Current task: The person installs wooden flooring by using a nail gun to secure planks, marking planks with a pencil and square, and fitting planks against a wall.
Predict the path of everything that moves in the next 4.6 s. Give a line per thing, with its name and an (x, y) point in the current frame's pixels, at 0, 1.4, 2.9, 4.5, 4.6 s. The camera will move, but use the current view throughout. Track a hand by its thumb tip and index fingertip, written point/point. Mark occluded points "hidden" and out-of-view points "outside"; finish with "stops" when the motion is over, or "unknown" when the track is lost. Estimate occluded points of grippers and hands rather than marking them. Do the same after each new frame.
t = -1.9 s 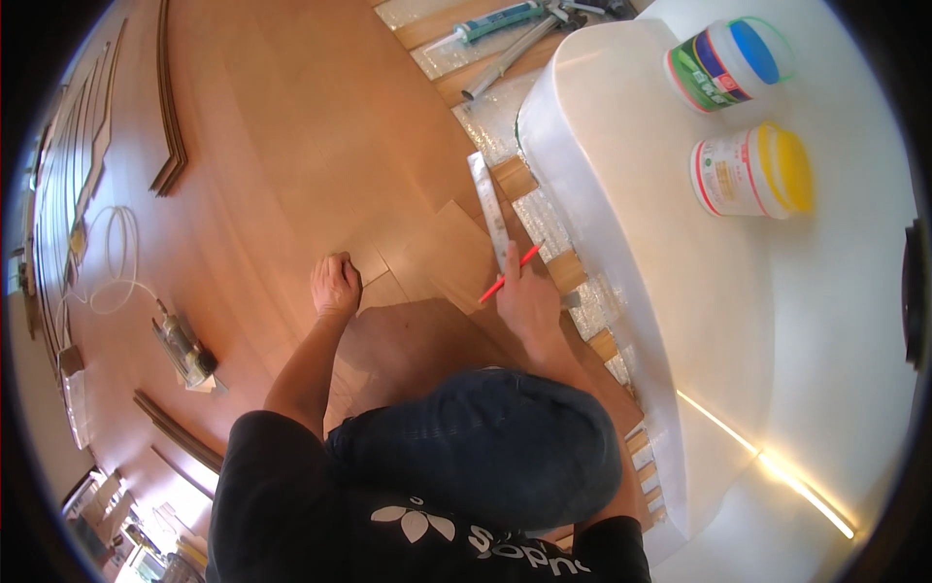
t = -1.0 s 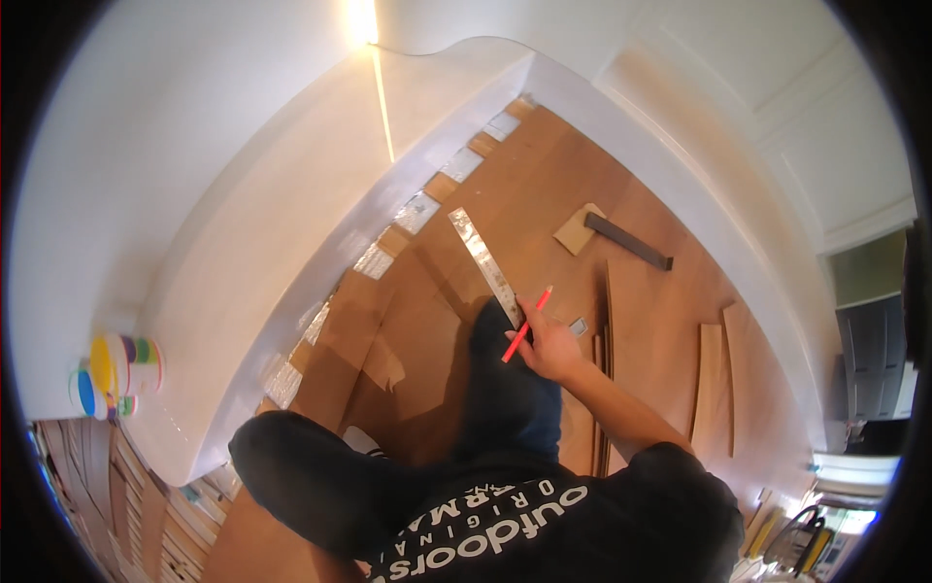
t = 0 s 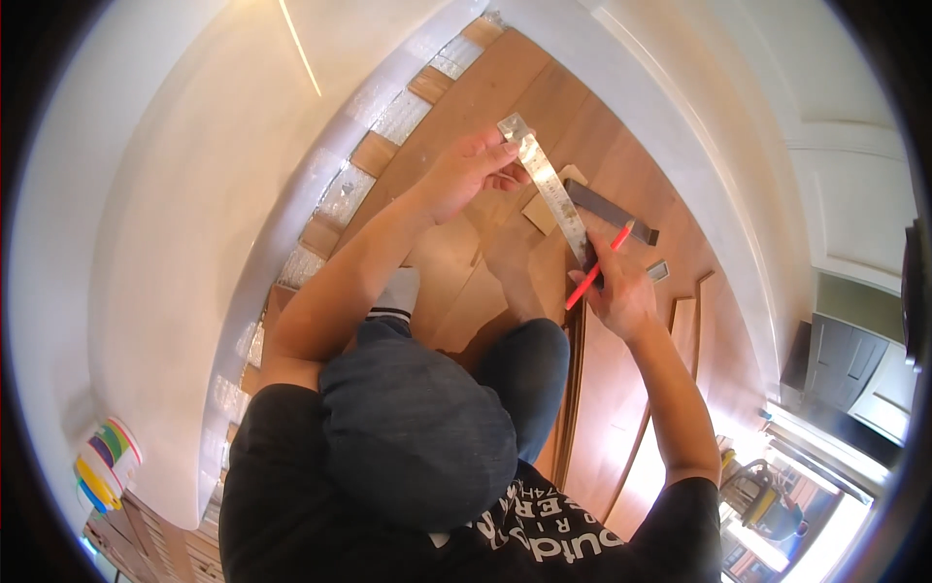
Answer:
metal try square: (561, 204) (528, 59) (510, 47) stops
red pencil: (599, 265) (571, 95) (535, 46) stops
left hand: (510, 140)/(525, 145) (487, 34)/(486, 43) stops
right hand: (578, 271)/(593, 227) (549, 87)/(566, 91) (524, 35)/(518, 41) (508, 43)/(508, 44) (508, 43)/(508, 45)

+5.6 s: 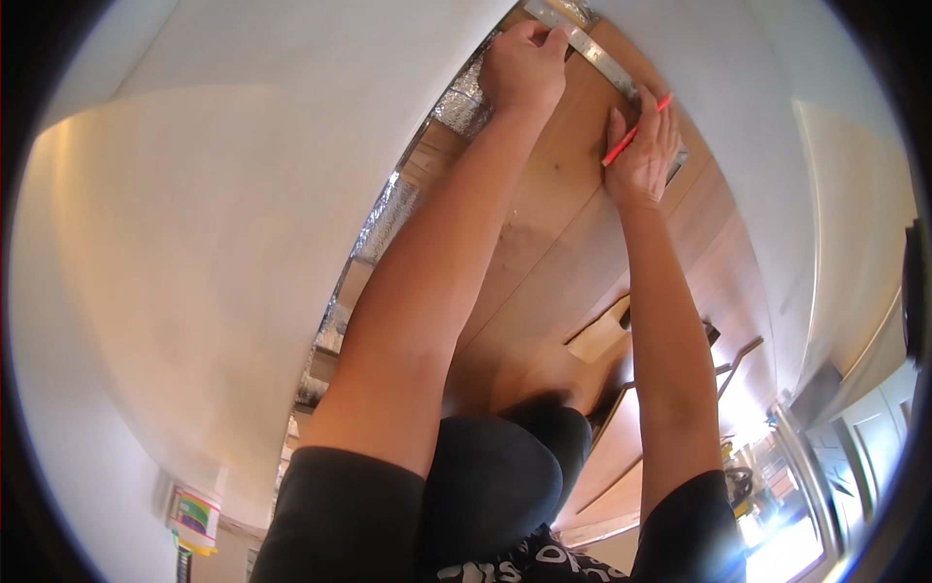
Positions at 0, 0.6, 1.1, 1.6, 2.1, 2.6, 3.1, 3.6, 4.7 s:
metal try square: (612, 70) (615, 157) (488, 376) (401, 436) (377, 440) (368, 436) stops
red pencil: (636, 130) (628, 193) (520, 368) (441, 428) (422, 426) (414, 425) stops
left hand: (564, 32)/(553, 42) (537, 152)/(534, 129) (386, 487)/(391, 475) (382, 466)/(385, 460) (365, 424)/(347, 419) stops
right hand: (616, 113)/(640, 88) (610, 189)/(626, 155) (493, 373)/(503, 350) (427, 426)/(417, 416) (413, 421)/(399, 413) (408, 424)/(395, 414) stops

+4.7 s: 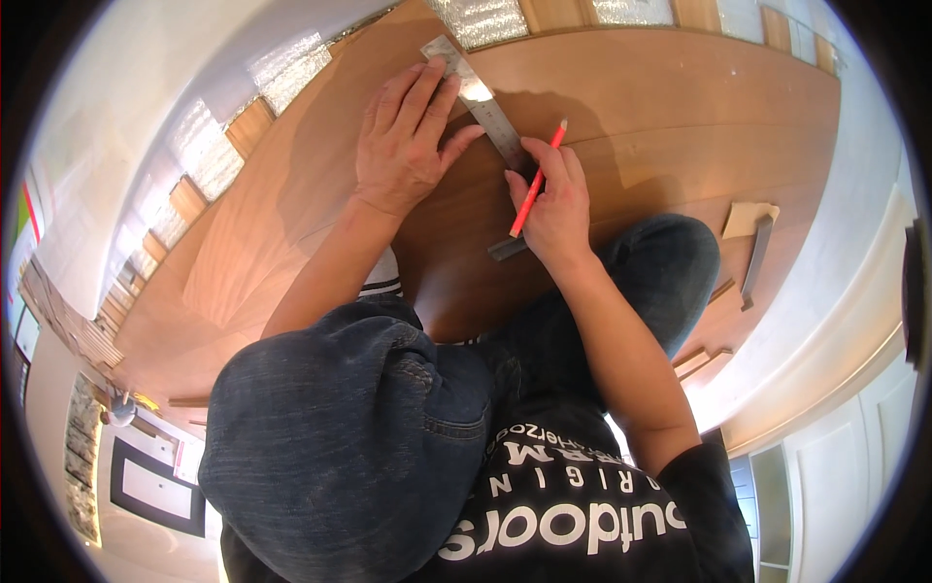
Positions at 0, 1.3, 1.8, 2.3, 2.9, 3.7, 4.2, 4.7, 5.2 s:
metal try square: (495, 125) (503, 152) (496, 153) (497, 154) (509, 118) (689, 143) (689, 143) (689, 143) hidden
red pencil: (539, 179) (578, 121) (496, 3) outside (541, 160) (631, 352) (508, 366) (445, 241) hidden
shorter wooden floor plank: (309, 172) (309, 172) (309, 172) (309, 172) (309, 172) (300, 164) (240, 272) (220, 337) (220, 337)
left hand: (471, 126)/(453, 80) (473, 123)/(456, 79) (476, 125)/(459, 83) (475, 124)/(459, 81) (449, 147)/(432, 98) (287, 229)/(259, 168) (187, 316)/(143, 291) unknown
right hand: (515, 177)/(527, 144) (537, 102)/(534, 68) (465, 25)/(465, 22) (468, 22)/(473, 18) (531, 161)/(541, 132) (608, 343)/(625, 339) (485, 374)/(483, 370) (445, 259)/(437, 246) outside

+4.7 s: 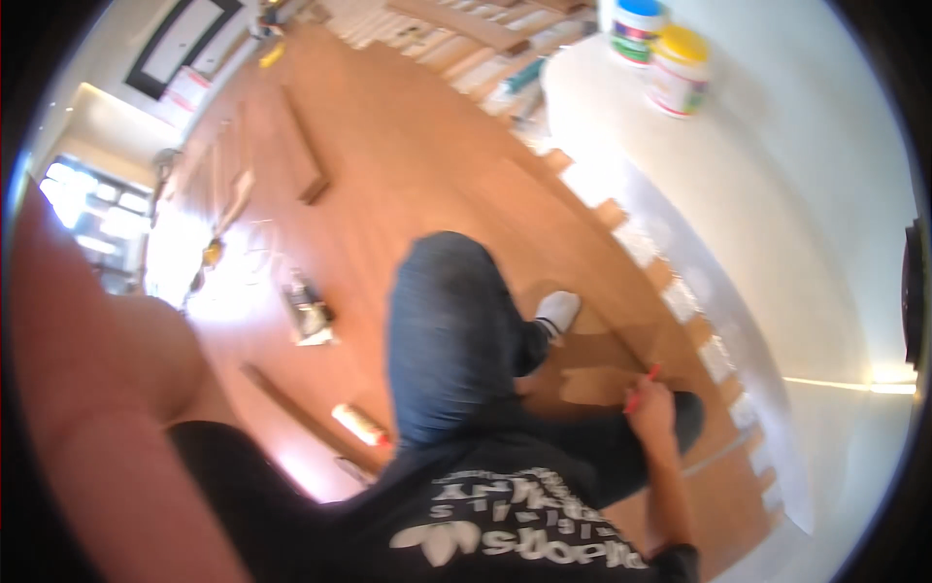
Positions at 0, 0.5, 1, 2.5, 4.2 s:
red pencil: (641, 391) outside hidden (584, 265) (570, 65)
long wooden floor plank: hidden hidden hidden (309, 438) (352, 237)
right hand: (628, 394)/(634, 388) (530, 11)/outside unknown

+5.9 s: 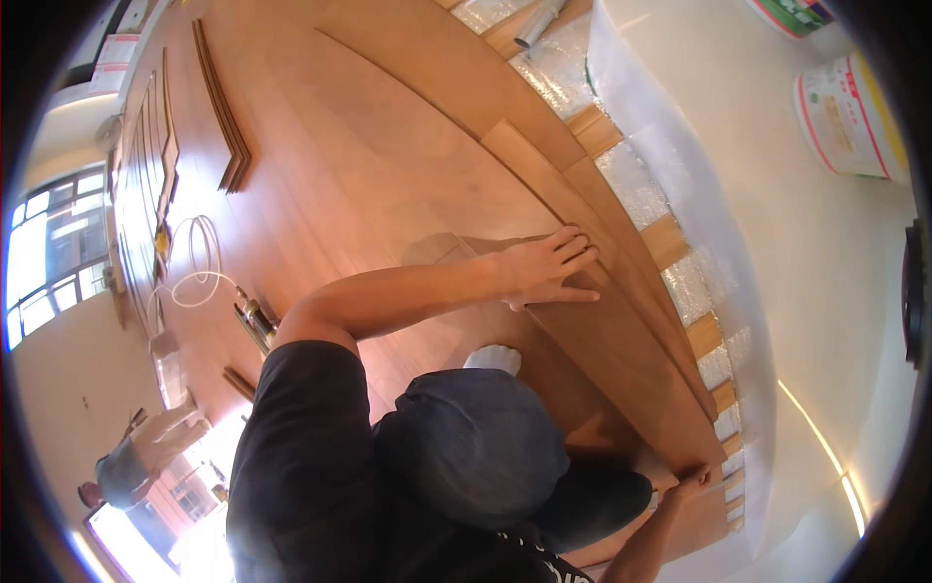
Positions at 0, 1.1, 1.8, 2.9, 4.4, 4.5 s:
red pencil: (703, 475) hidden (681, 486) (676, 496) hidden hidden
long wooden floor plank: (546, 270) (529, 280) (560, 326) (603, 363) (513, 274) (515, 274)
left hand: (524, 302)/(595, 296) (564, 293)/(597, 298) (494, 294)/(572, 286) (482, 282)/(559, 276) (541, 289)/(592, 298) (547, 288)/(590, 299)
right hand: (708, 462)/(706, 463) (706, 474)/(704, 472) (686, 470)/(683, 472) (685, 480)/(680, 481) (691, 484)/(685, 478) (693, 484)/(687, 477)

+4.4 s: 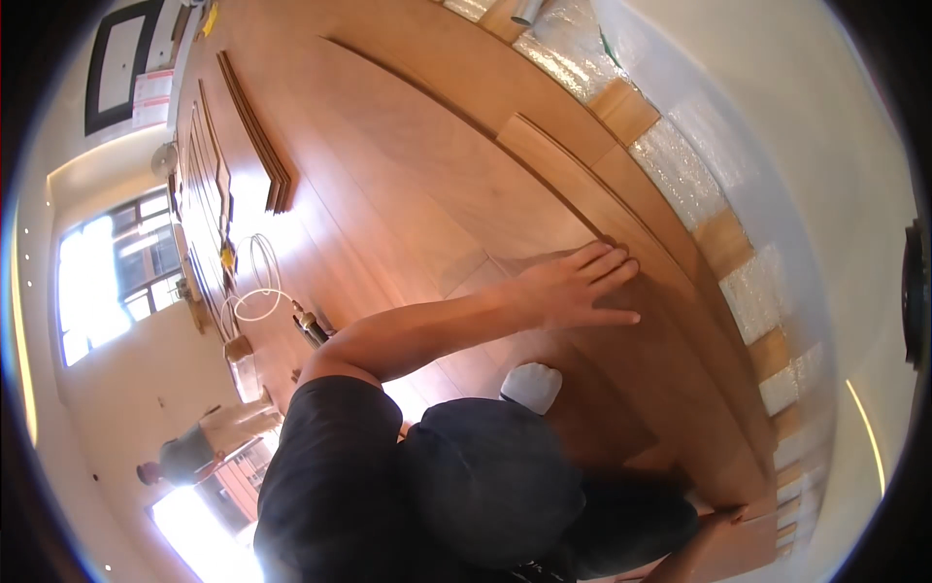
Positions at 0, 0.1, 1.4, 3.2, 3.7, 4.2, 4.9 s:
red pencil: hidden hidden (736, 527) (599, 204) (734, 393) (756, 430) (779, 509)
long wooden floor plank: (568, 277) (570, 277) (608, 338) (588, 278) (608, 320) (635, 347) (636, 334)
left hand: (582, 302)/(638, 313) (588, 302)/(636, 314) (572, 365)/(626, 345) (611, 363)/(653, 358) (588, 364)/(648, 347) (580, 349)/(639, 334) (587, 353)/(644, 334)
right hand: (747, 509)/(744, 500) (749, 509)/(746, 499) (731, 508)/(738, 511) (589, 199)/(595, 200) (730, 395)/(734, 389) (753, 436)/(754, 428) (771, 492)/(782, 492)

